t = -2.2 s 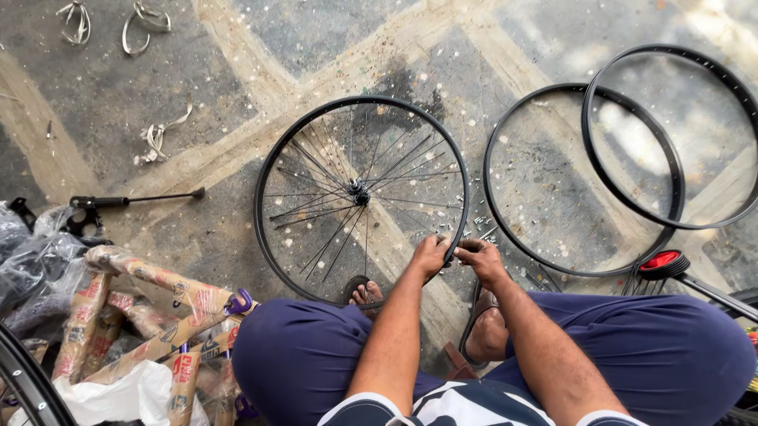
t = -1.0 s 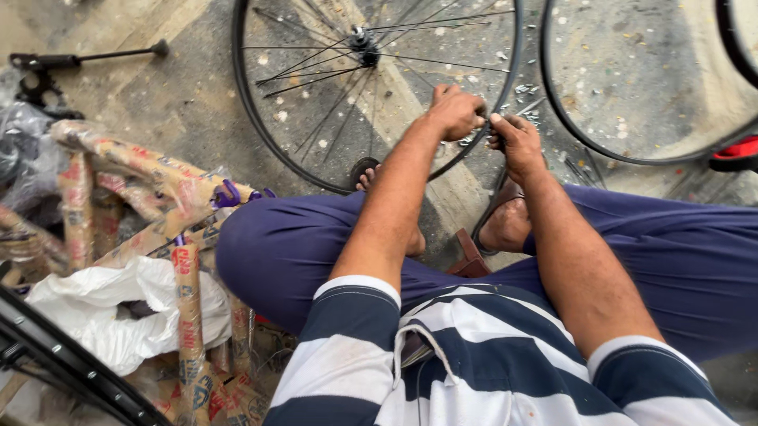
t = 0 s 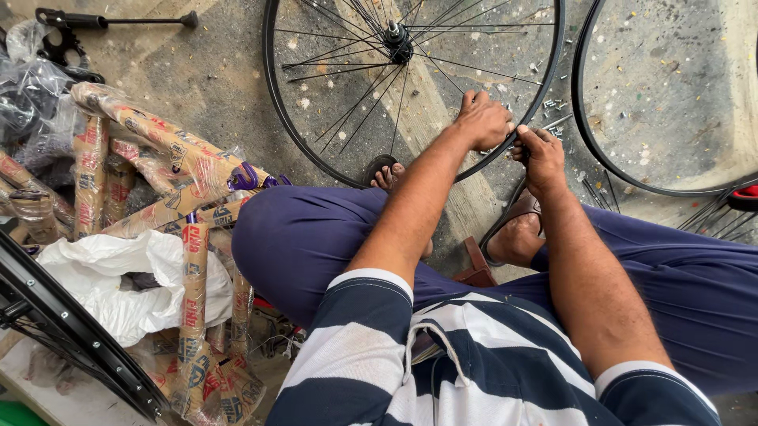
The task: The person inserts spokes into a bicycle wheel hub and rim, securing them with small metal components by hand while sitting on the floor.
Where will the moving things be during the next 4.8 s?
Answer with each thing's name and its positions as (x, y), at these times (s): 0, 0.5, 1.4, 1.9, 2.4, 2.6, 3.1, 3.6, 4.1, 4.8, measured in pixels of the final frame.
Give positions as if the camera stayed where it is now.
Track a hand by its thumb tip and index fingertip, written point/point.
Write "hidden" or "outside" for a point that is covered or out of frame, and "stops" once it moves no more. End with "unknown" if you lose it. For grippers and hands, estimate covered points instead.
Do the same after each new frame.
left hand: (505, 124)/(504, 124) (510, 124)/(507, 122) (387, 108)/(378, 102) (441, 65)/(433, 63) (425, 73)/(419, 79) (402, 40)/(398, 45) (371, 29)/(365, 31) (383, 105)/(385, 112) (493, 136)/(487, 139) (506, 100)/(502, 106)
right hand: (522, 129)/(519, 137) (522, 128)/(519, 135) (516, 120)/(516, 129) (511, 115)/(514, 129) (511, 117)/(517, 130) (510, 118)/(517, 131) (504, 115)/(510, 126) (503, 115)/(506, 126) (529, 98)/(530, 106) (535, 113)/(536, 112)

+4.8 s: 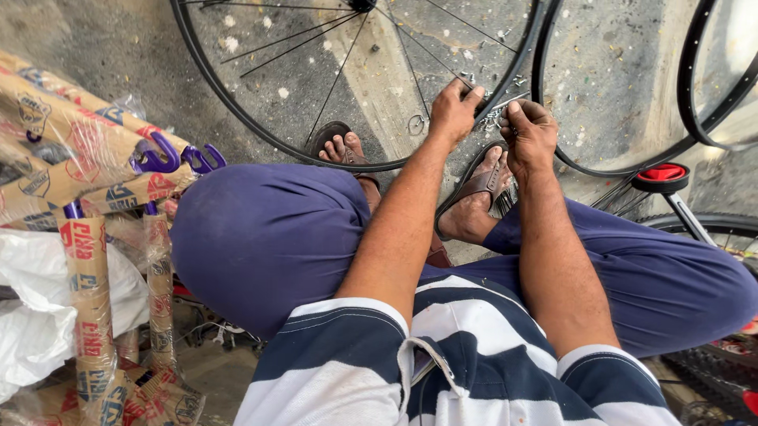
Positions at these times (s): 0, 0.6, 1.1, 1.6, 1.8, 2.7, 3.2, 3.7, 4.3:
black bicycle wheel with hub and spokes: (361, 14) (361, 17) (361, 21) (363, 12) (365, 10) (364, 2) outside (377, 1) (379, 0)
left hand: (484, 86)/(477, 90) (480, 88)/(472, 97) (481, 100)/(471, 108) (484, 99)/(475, 102) (483, 100)/(474, 103) (479, 101)/(472, 104) (484, 93)/(477, 93) (485, 90)/(479, 91) (483, 86)/(476, 89)
right hand: (511, 104)/(511, 102) (504, 110)/(505, 106) (488, 111)/(491, 104) (489, 114)/(489, 110) (491, 116)/(490, 112) (490, 120)/(488, 119) (496, 98)/(480, 116) (494, 102)/(485, 108) (498, 97)/(475, 119)

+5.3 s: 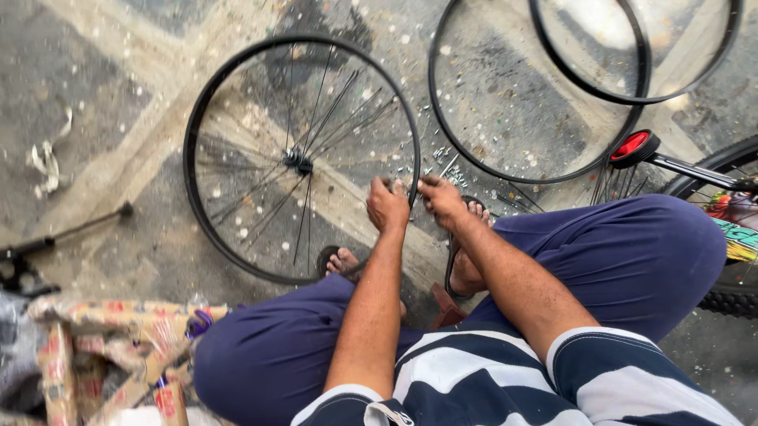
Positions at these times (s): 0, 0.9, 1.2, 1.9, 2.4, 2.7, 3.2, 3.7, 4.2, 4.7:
black bicycle wheel with hub and spokes: (301, 162) (309, 171) (310, 175) (311, 178) (296, 160) (298, 161) (303, 162) (303, 162) (302, 157) (299, 144)
left hand: (397, 179)/(378, 177) (407, 172)/(403, 177) (407, 175)/(400, 177) (405, 179)/(401, 182) (410, 184)/(400, 181) (409, 181)/(395, 176) (409, 183)/(395, 175) (409, 183)/(391, 175) (413, 190)/(409, 180) (409, 181)/(408, 174)
right hand: (414, 181)/(413, 176) (439, 184)/(435, 179) (427, 183)/(427, 180) (418, 197)/(418, 189) (412, 194)/(412, 189) (414, 193)/(413, 186) (413, 194)/(413, 187) (414, 196)/(412, 188) (414, 192)/(418, 178) (406, 178)/(411, 167)

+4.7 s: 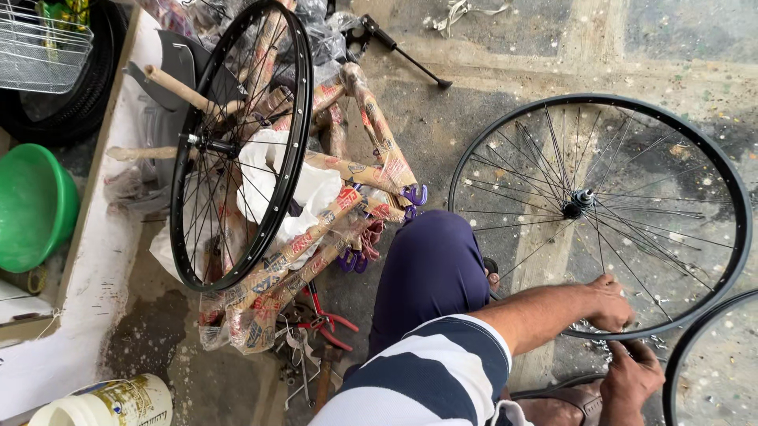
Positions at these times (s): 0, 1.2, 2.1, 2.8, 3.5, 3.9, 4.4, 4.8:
black bicycle wheel with hub and spokes: (587, 209) (590, 217) (587, 216) (558, 212) (562, 209) (555, 211) (548, 217) (549, 219)
left hand: (622, 338)/(623, 333) (592, 229)/(592, 220) (586, 190)/(579, 191) (521, 244)/(509, 251) (602, 320)/(598, 326) (612, 329)/(605, 332) (614, 320)/(599, 310) (616, 321)/(602, 315)
right hand: (612, 329)/(626, 330) (631, 341)/(638, 340) (607, 333)/(640, 340) (604, 324)/(638, 327) (654, 347)/(653, 345) (624, 369)/(626, 359) (643, 363)/(640, 359) (629, 354)/(631, 351)

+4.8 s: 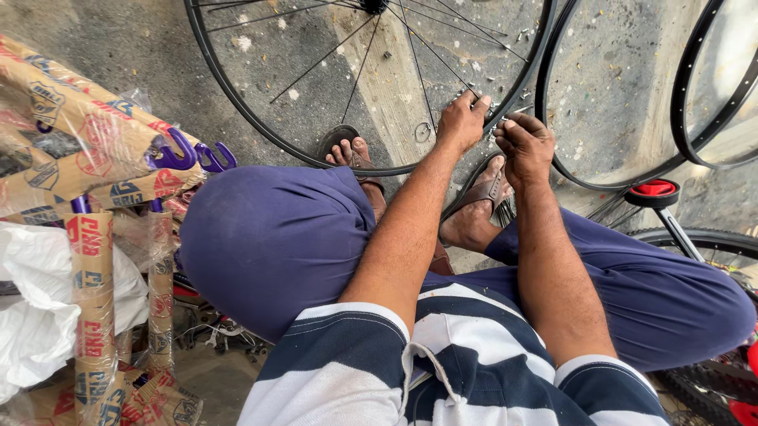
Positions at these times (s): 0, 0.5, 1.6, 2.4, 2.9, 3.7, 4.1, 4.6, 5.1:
black bicycle wheel with hub and spokes: (373, 14) outside outside outside outside outside outside outside outside
left hand: (489, 96)/(473, 93) (510, 74)/(492, 78) (502, 82)/(484, 84) (519, 73)/(493, 78) (516, 80)/(498, 88) (517, 131)/(497, 98) (487, 101)/(462, 110) (484, 106)/(472, 111) (490, 105)/(480, 108)
right hand: (510, 121)/(510, 116) (502, 99)/(504, 92) (491, 94)/(495, 84) (493, 99)/(494, 96) (503, 89)/(509, 79) (476, 130)/(473, 111) (507, 121)/(510, 111) (498, 116)/(499, 114) (498, 114)/(498, 112)

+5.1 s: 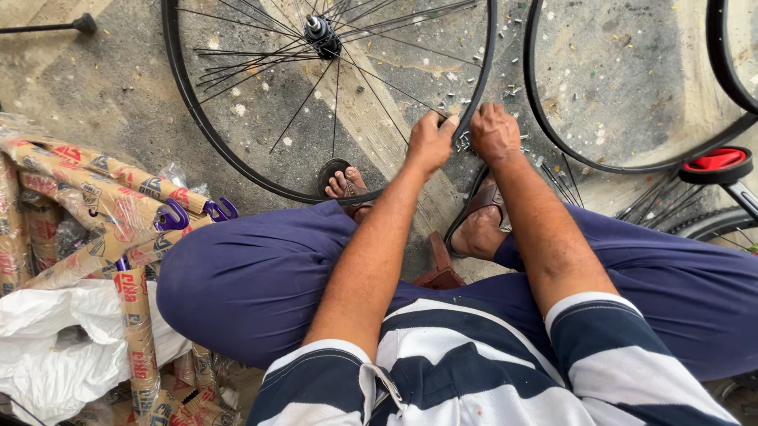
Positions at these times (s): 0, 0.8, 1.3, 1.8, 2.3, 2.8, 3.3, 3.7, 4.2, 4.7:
black bicycle wheel with hub and spokes: (326, 44) (315, 26) (321, 29) (322, 30) (330, 35) (331, 50) (336, 55) (335, 55) (335, 61) (334, 44)
left hand: (457, 118)/(452, 121) (471, 87)/(452, 110) (453, 100)/(440, 112) (397, 115)/(386, 101) (440, 135)/(433, 122) (447, 118)/(429, 111) (450, 120)/(436, 114) (450, 123)/(441, 121) (450, 121)/(441, 118) (457, 123)/(444, 112)
right hand: (479, 121)/(480, 118) (433, 96)/(436, 92) (443, 98)/(446, 98) (445, 79)/(439, 86) (512, 102)/(507, 112) (471, 145)/(472, 136) (457, 146)/(460, 141) (455, 148)/(458, 146) (456, 150)/(458, 143) (460, 144)/(462, 140)

